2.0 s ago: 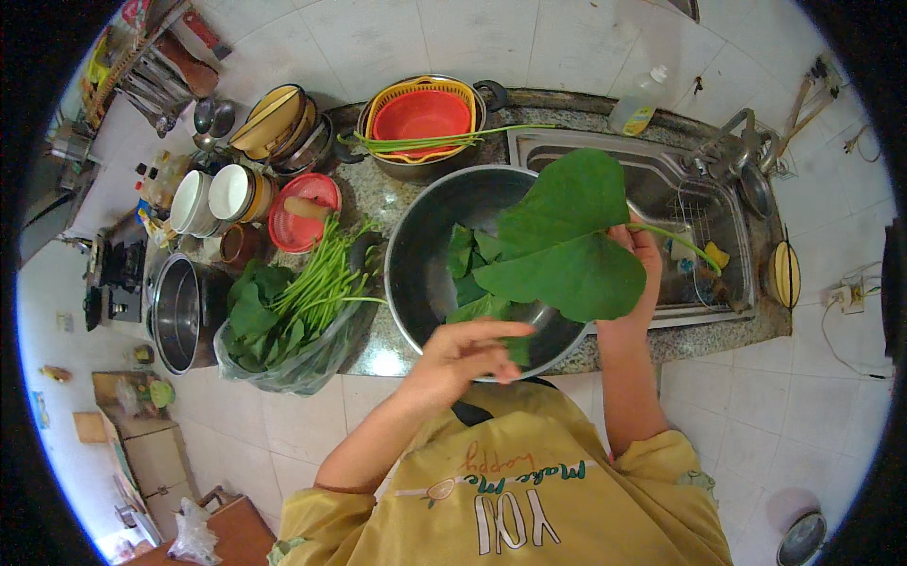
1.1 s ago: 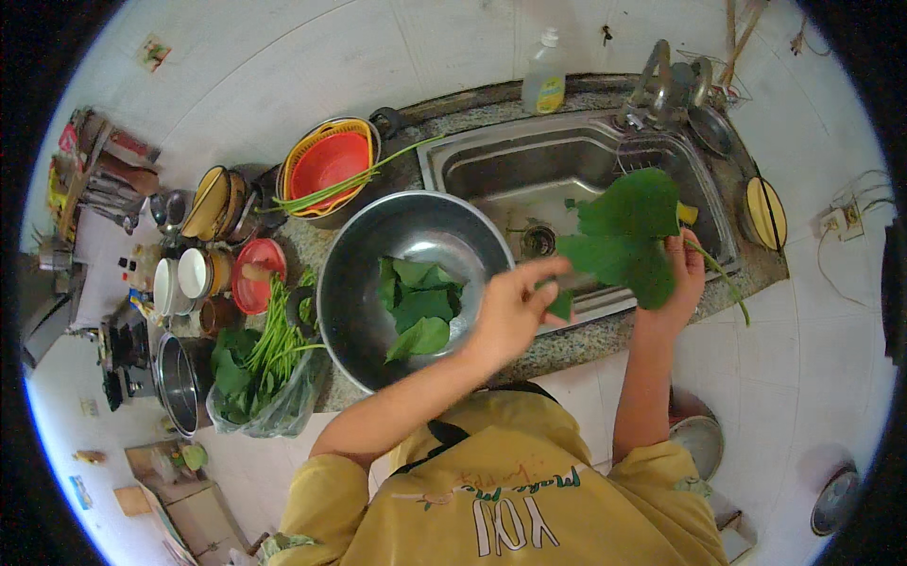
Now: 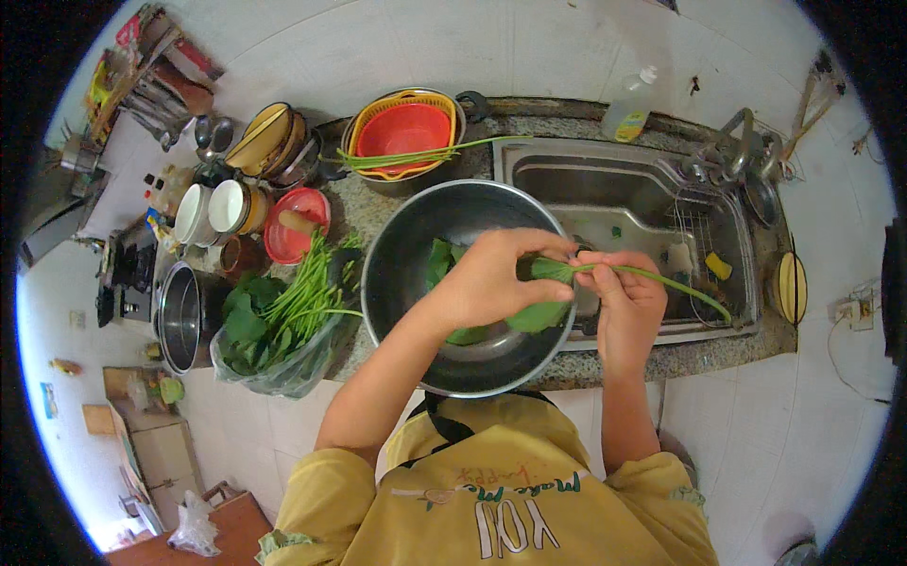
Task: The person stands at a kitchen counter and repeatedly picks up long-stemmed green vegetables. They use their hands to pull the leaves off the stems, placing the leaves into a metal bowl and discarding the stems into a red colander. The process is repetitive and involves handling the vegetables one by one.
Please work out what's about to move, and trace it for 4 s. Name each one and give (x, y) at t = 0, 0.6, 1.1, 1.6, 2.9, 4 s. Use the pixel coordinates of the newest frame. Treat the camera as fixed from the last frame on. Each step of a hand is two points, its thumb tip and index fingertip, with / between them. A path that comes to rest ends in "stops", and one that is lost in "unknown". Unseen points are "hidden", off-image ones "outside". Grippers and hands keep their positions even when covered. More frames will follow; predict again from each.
long-stemmed green leaf: (560, 272) (415, 301) (384, 330) (421, 339) (410, 308) (473, 238)
left hand: (562, 291)/(568, 248) (407, 306)/(412, 283) (379, 331)/(390, 296) (394, 310)/(418, 316) (418, 311)/(430, 306) (422, 289)/(421, 257)
right hand: (602, 264)/(600, 257) (517, 258)/(513, 247) (479, 267)/(476, 262) (480, 257)/(471, 256) (464, 261)/(457, 259) (455, 284)/(453, 279)

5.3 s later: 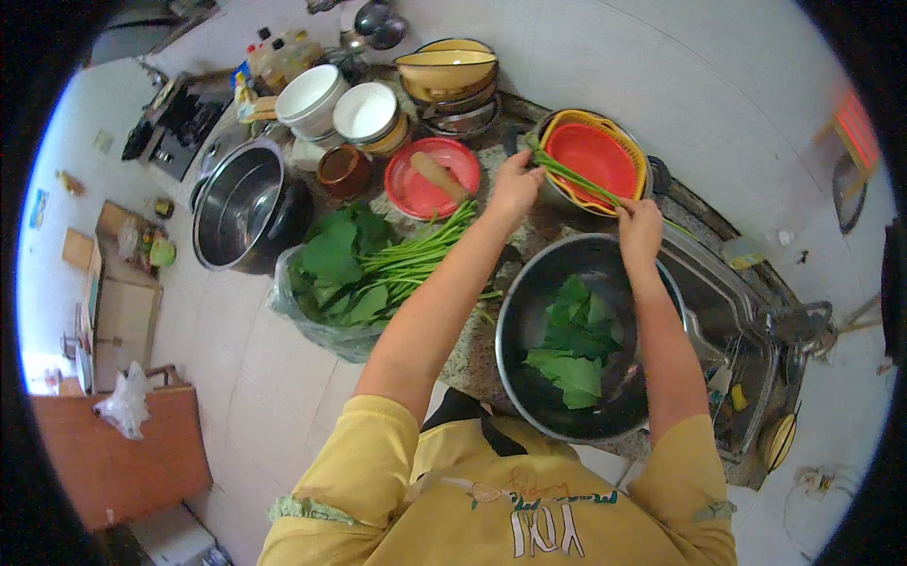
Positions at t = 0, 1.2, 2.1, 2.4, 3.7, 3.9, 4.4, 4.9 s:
long-stemmed green leaf: hidden (383, 257) (531, 371) (560, 385) (602, 396) (598, 381) (613, 370) (610, 366)
left hand: (541, 174)/(530, 156) (376, 275)/(377, 265) (500, 370)/(532, 326) (567, 394)/(577, 365) (575, 366)/(590, 380) (562, 347)/(581, 345) (549, 391)/(575, 344) (545, 367)/(562, 339)
right hand: (621, 209)/(623, 203) (581, 305)/(580, 292) (637, 358)/(626, 355) (654, 347)/(641, 339) (681, 351)/(671, 350) (683, 350)/(675, 347) (701, 348)/(692, 345) (704, 354)/(697, 348)

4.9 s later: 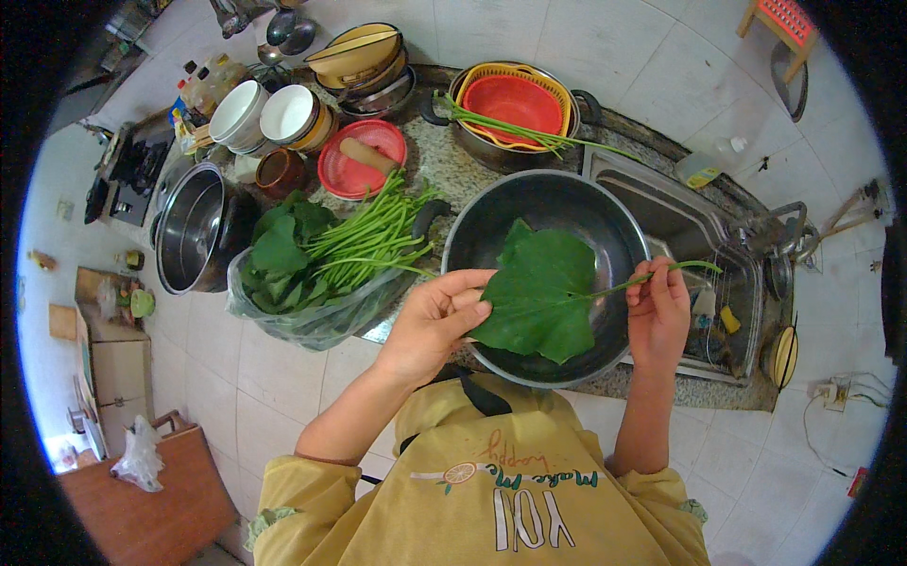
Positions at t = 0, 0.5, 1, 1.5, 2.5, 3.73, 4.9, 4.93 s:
long-stemmed green leaf: (558, 296) (536, 302) (530, 312) (552, 301) (639, 268) (553, 205) (508, 128) (508, 128)
left hand: (486, 307)/(500, 277) (516, 308)/(525, 279) (514, 303)/(524, 274) (524, 314)/(525, 300) (534, 282)/(542, 263) (483, 199)/(483, 177) (335, 276)/(339, 264) (335, 275)/(339, 264)
right hand: (664, 266)/(655, 262) (642, 278)/(637, 279) (644, 283)/(642, 284) (608, 285)/(609, 283) (622, 294)/(612, 281) (613, 243)/(609, 233) (540, 157)/(541, 149) (534, 165)/(535, 157)

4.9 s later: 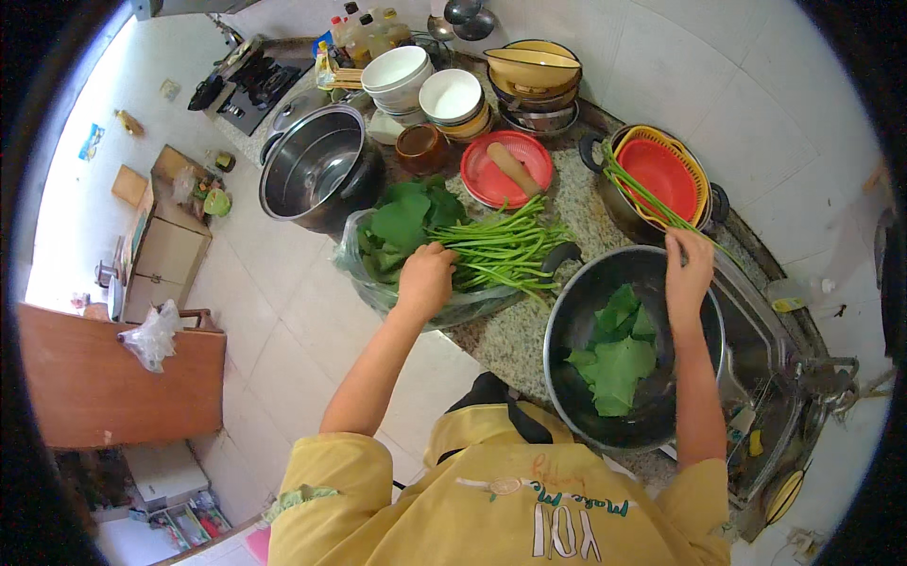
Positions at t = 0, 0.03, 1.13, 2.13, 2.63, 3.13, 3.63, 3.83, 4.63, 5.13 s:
pair of long-stemmed green leaves: (446, 252) (445, 253) (619, 336) (660, 373) (661, 372) (659, 373) (663, 373) (662, 366) (657, 381) (665, 381)
left hand: (444, 270)/(453, 260) (445, 268)/(453, 260) (588, 344)/(605, 328) (634, 406)/(647, 340) (627, 380)/(624, 360) (644, 367)/(633, 367) (639, 404)/(636, 373) (642, 399)/(643, 355) (647, 380)/(657, 341) (650, 384)/(660, 361)
right hand: (671, 239)/(674, 232) (665, 245)/(667, 238) (636, 334)/(633, 323) (715, 373)/(707, 366) (701, 372)/(693, 366) (706, 372)/(694, 367) (717, 375)/(705, 367) (716, 378)/(705, 368) (713, 360)/(702, 353) (701, 358)/(693, 357)

